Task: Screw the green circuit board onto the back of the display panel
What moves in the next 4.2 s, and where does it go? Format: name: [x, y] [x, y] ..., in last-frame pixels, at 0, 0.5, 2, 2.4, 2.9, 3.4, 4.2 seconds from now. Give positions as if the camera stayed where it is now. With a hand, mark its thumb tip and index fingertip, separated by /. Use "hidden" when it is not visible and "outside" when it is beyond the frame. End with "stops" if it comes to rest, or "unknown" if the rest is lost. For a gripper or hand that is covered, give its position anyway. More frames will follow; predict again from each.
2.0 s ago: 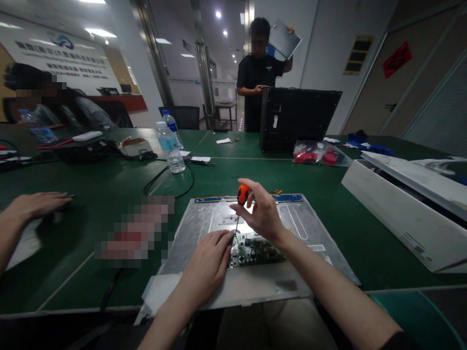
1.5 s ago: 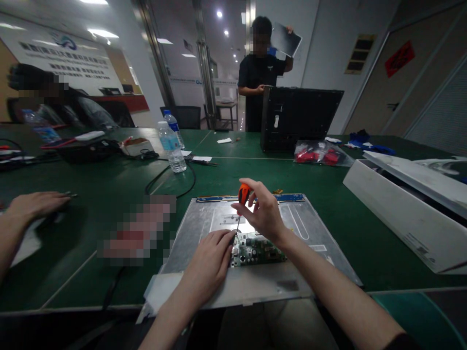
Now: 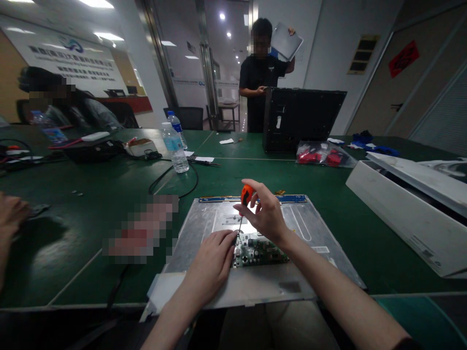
right hand: [237, 205]/[242, 182] [237, 205]/[242, 182] [242, 204]/[244, 181] [244, 203]/[245, 180] [242, 203]/[243, 180] [240, 200]/[234, 187] [232, 193]/[244, 181]

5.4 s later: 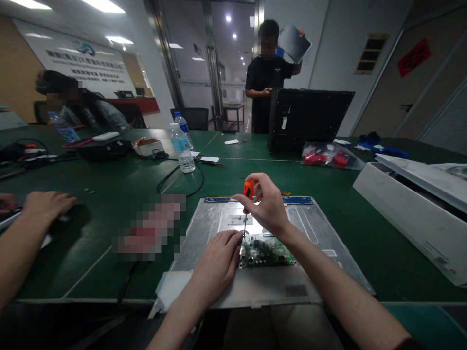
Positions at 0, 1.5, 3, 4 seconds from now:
right hand: [237, 196]/[245, 184] [239, 198]/[239, 183] [245, 197]/[240, 182] [241, 203]/[235, 184]

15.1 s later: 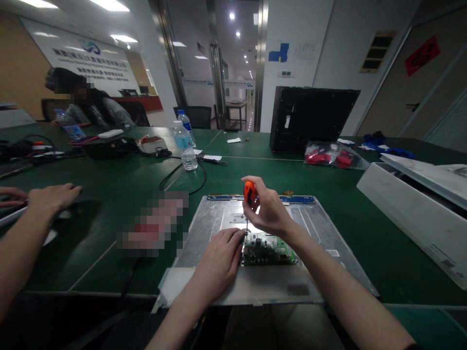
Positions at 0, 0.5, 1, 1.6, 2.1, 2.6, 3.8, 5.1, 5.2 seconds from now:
orange and black screwdriver: [249, 200] [249, 200] [250, 200] [251, 202] [249, 201] [248, 201] [254, 208] [258, 251] [258, 253]
right hand: [246, 204]/[241, 183] [248, 207]/[241, 182] [248, 208]/[240, 183] [248, 206]/[241, 183] [246, 206]/[240, 182] [237, 207]/[241, 183] [251, 217]/[249, 216] [257, 254]/[245, 254] [256, 257]/[245, 258]

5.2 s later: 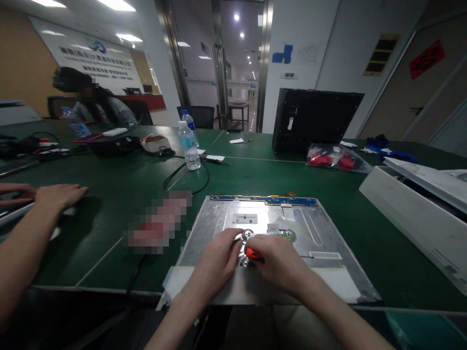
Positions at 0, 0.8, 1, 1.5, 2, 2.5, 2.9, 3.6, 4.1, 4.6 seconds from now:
orange and black screwdriver: [260, 254] [256, 259] [259, 257] [279, 217] [279, 200] [270, 210] [268, 216] [267, 194] [265, 196] [256, 211]
left hand: [238, 243]/[248, 237] [237, 251]/[245, 253] [239, 256]/[245, 258] [247, 263]/[252, 266] [248, 255]/[252, 260] stops
right hand: [259, 257]/[247, 258] [256, 267]/[243, 259] [257, 262]/[247, 259] [257, 217]/[259, 222] [267, 185]/[267, 189] [263, 187]/[261, 194] [266, 188]/[256, 205] [260, 195]/[266, 192] [259, 198]/[268, 178] [250, 217]/[256, 193]

